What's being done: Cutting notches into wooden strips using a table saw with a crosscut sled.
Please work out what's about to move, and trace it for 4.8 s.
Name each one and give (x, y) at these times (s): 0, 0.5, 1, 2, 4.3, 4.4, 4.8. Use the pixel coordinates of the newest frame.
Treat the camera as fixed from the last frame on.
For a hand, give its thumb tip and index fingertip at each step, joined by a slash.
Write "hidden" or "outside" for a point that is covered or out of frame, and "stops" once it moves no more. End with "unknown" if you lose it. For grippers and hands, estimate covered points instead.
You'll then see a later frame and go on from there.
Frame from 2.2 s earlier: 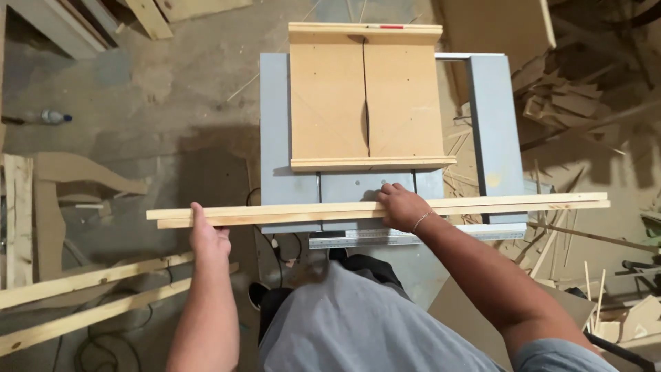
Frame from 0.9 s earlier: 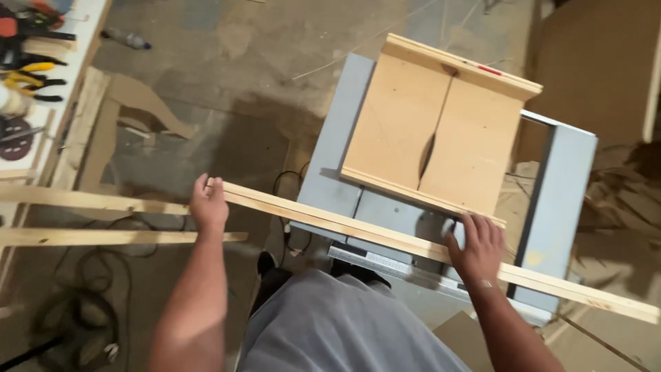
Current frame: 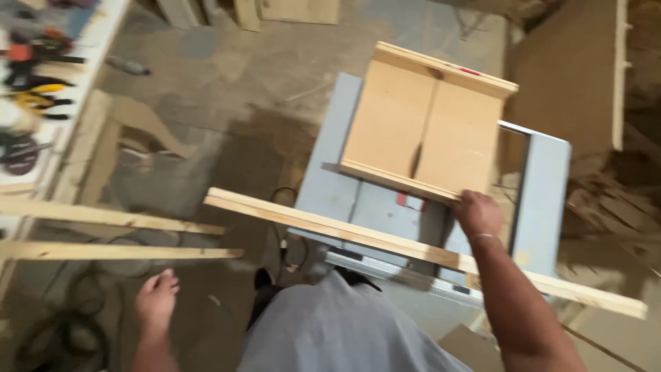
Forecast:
notched tapered pine strip: (93, 251) (93, 251) (63, 237) (230, 217) (200, 251) (194, 224) (252, 246)
notched tapered pine strip: (93, 216) (93, 216) (93, 216) (69, 181) (207, 232) (200, 214) (257, 237)
wooden crosscut sled: (426, 124) (409, 130) stops
left hand: (168, 272)/(169, 274) (74, 259)/(65, 269) outside outside (112, 184)/(103, 197) (101, 172)/(124, 167) (63, 180)/(92, 146)

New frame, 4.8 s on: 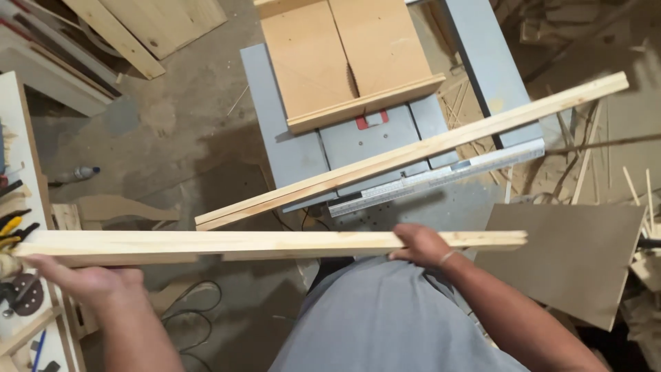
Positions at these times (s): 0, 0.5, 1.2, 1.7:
pair of long pine strips: (411, 154) (411, 154) (388, 154) (385, 157)
notched tapered pine strip: (274, 248) (405, 192) (399, 165) (398, 159)
notched tapered pine strip: (274, 238) (405, 185) (396, 160) (395, 154)
left hand: (38, 264)/(54, 229) (179, 254)/(181, 254) (196, 205)/(186, 212) (391, 172)/(384, 132)
right hand: (389, 259)/(397, 241) (427, 198)/(429, 173) (436, 167)/(434, 129) (426, 164)/(422, 122)

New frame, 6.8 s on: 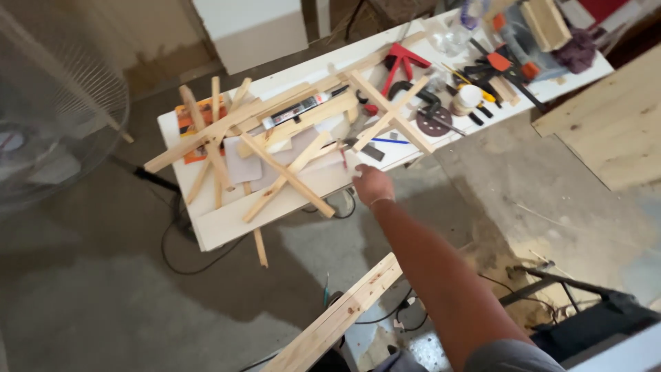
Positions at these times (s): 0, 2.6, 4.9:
right hand: (357, 177)/(357, 169) outside outside

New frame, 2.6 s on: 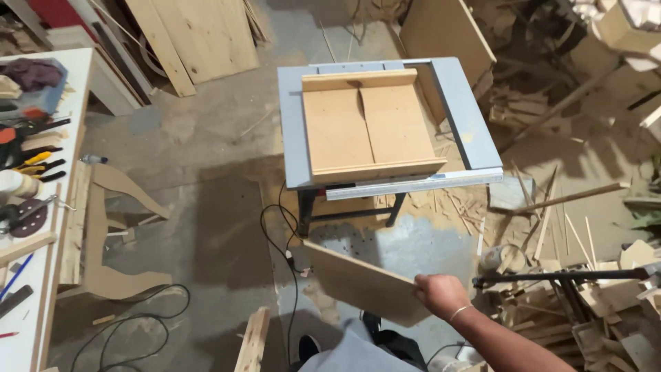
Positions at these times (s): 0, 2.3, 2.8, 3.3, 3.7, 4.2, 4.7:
pair of long pine strips: hidden hidden (424, 104) (372, 115) (324, 126) hidden hidden
rectangular MDF sheet: (367, 284) (364, 145) (364, 145) (364, 145) (364, 145) hidden hidden
white extension cord socket: (289, 255) (289, 255) (289, 255) (289, 255) (289, 255) (289, 255) (301, 261)
black table saw plug: (293, 266) (293, 266) (293, 266) (293, 266) (293, 266) (293, 266) (310, 269)
right hand: (416, 290)/(427, 292) (490, 153)/(496, 151) (456, 358)/(453, 369) outside outside outside (363, 307)/(359, 308)

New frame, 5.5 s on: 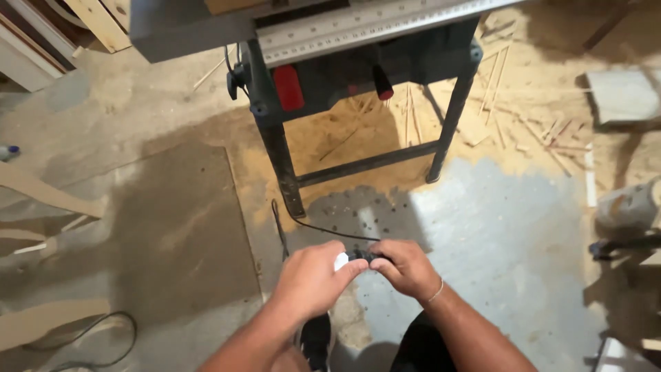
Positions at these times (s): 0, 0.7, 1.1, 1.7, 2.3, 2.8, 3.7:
white extension cord socket: (342, 260) (354, 268) (380, 262) (423, 210) (438, 234) (468, 256) (442, 248)
black table saw plug: (374, 257) (404, 142) (388, 144) stops
black sander plug with cord: outside outside outside outside outside outside (477, 262)
left hand: (363, 263)/(337, 269) (360, 276)/(353, 265) (379, 276)/(374, 266) (422, 218)/(407, 216) (439, 240)/(422, 236) (458, 264)/(462, 245) (446, 247)/(454, 252)
right hand: (366, 261)/(368, 256) (416, 172)/(407, 155) (410, 217)/(407, 212) outside outside outside (471, 274)/(481, 248)

